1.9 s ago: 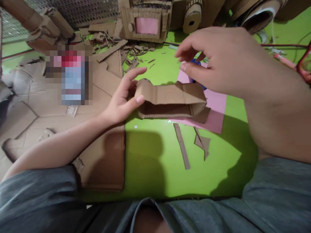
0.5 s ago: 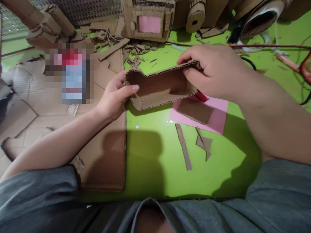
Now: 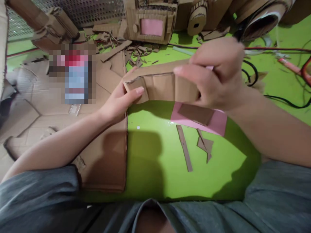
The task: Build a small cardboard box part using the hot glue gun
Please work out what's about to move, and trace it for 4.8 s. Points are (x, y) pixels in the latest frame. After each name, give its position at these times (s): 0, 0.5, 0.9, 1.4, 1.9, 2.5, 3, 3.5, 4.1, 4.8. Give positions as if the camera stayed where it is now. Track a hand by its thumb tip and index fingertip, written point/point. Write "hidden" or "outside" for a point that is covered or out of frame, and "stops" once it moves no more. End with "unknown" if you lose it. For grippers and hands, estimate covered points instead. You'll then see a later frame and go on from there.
open cardboard box shell: (163, 83) (157, 92) (161, 94) (159, 94) (159, 105) (159, 98) (158, 81) (154, 100) stops
left hand: (140, 90)/(143, 76) (149, 121)/(148, 73) (147, 106)/(142, 72) (138, 98)/(129, 75) (136, 104)/(130, 81) (137, 83)/(132, 88) (138, 106)/(139, 75) (142, 118)/(149, 91) (142, 119)/(151, 94) (141, 119)/(150, 94)
right hand: (163, 100)/(159, 74) (159, 120)/(146, 70) (161, 106)/(154, 54) (160, 97)/(156, 65) (161, 109)/(158, 69) (169, 96)/(171, 79) (180, 97)/(184, 82) (179, 96)/(176, 98) (179, 99)/(182, 102) (183, 98)/(180, 103)

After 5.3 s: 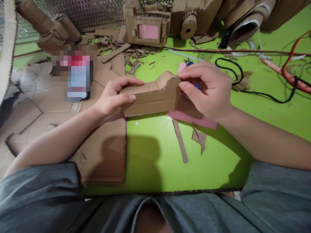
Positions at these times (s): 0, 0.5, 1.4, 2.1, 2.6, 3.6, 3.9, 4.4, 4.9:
open cardboard box shell: (152, 96) (152, 94) (155, 108) (149, 89) (159, 96) (159, 104) (160, 104) (163, 112) (167, 108)
flat cardboard panel with rounded tab: (105, 74) (105, 74) (105, 74) (105, 74) (105, 74) (108, 76) (111, 76) (132, 115) (156, 112)
left hand: (136, 101)/(143, 86) (139, 105)/(143, 85) (143, 111)/(153, 90) (146, 120)/(163, 108) (139, 110)/(142, 67) (130, 89)/(127, 81) (128, 104)/(114, 33) (165, 132)/(168, 76) (180, 123)/(193, 81)
right hand: (178, 86)/(177, 82) (181, 77)/(178, 85) (213, 38)/(226, 33) (162, 111)/(157, 89) (186, 95)/(179, 99) (174, 109)/(168, 102) (189, 91)/(171, 95) (155, 137)/(148, 102) (172, 128)/(166, 93)

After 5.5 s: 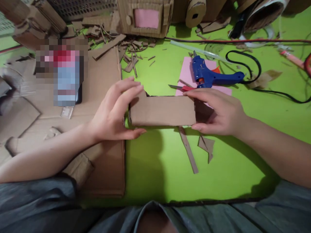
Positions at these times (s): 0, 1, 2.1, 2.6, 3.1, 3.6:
flat cardboard panel with rounded tab: (162, 110) (158, 111) (159, 111) (160, 112) (161, 116) (164, 123)
left hand: (144, 130)/(148, 91) (137, 134)/(142, 83) (138, 133)/(144, 83) (138, 135)/(144, 85) (144, 139)/(135, 79) (146, 140)/(147, 91)
right hand: (186, 127)/(180, 92) (183, 123)/(181, 89) (183, 122)/(179, 93) (185, 120)/(182, 90) (183, 123)/(179, 94) (181, 120)/(176, 92)

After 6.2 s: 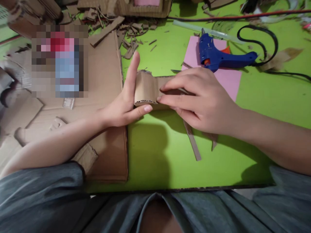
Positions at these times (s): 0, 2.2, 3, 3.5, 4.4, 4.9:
open cardboard box shell: (158, 91) (154, 111) (154, 112) (138, 115) (141, 119) (141, 119)
flat cardboard panel with rounded tab: (160, 107) (200, 74) (173, 101) stops
blue hot glue gun: (220, 56) (220, 56) (217, 57) (241, 26) (207, 83) (208, 82)
left hand: (145, 118)/(140, 56) (123, 134)/(138, 62) (118, 132)/(145, 74) (112, 74)/(145, 77) (134, 75)/(151, 89) (134, 75)/(151, 90)
right hand: (170, 99)/(152, 102) (195, 90)/(183, 64) (209, 71)/(210, 51) (219, 60)/(206, 45) (195, 122)/(181, 110) (194, 126)/(184, 114)

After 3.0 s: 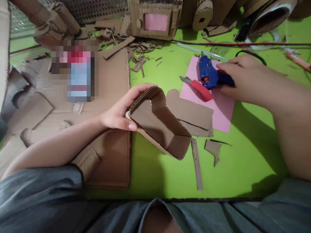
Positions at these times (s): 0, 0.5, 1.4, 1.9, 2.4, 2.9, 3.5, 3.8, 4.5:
open cardboard box shell: (158, 122) (143, 123) (146, 127) (146, 127) (146, 127) (146, 127) (144, 127) (143, 127) (141, 126)
blue hot glue gun: (215, 74) (233, 54) (205, 101) (206, 101) (206, 101) (206, 100) stops
left hand: (125, 138)/(152, 88) (125, 88)/(151, 89) (144, 90)/(156, 99) (144, 90)/(156, 100) (145, 90)/(157, 102) (145, 91)/(158, 101) (139, 88)/(154, 99) (136, 86)/(154, 99) (132, 83)/(152, 97)
right hand: (207, 86)/(209, 68) (217, 78)/(205, 65) (196, 132)/(183, 121) (195, 136)/(186, 124) (198, 132)/(186, 122) (195, 125)/(189, 122) (196, 122)/(190, 122) (195, 121)/(190, 122) (192, 121)/(186, 121)

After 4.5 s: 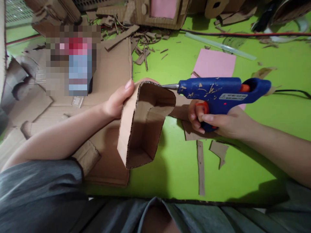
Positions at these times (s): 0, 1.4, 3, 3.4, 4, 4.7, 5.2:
open cardboard box shell: (143, 123) (137, 120) hidden (128, 110) (132, 111) (130, 110) (139, 108)
flat cardboard panel with rounded tab: (181, 109) (181, 109) (181, 109) (181, 109) (181, 109) (181, 109) (191, 112)
blue hot glue gun: hidden hidden hidden (261, 58) (268, 51) (235, 65) (247, 57)
left hand: (134, 74)/(156, 92) (108, 58)/(147, 82) unknown
right hand: (200, 120)/(192, 120) (208, 119)/(201, 120) (198, 114)/(202, 120) (219, 87)/(222, 76) (222, 77)/(227, 66) (230, 62)/(245, 47) (190, 127)/(186, 105)

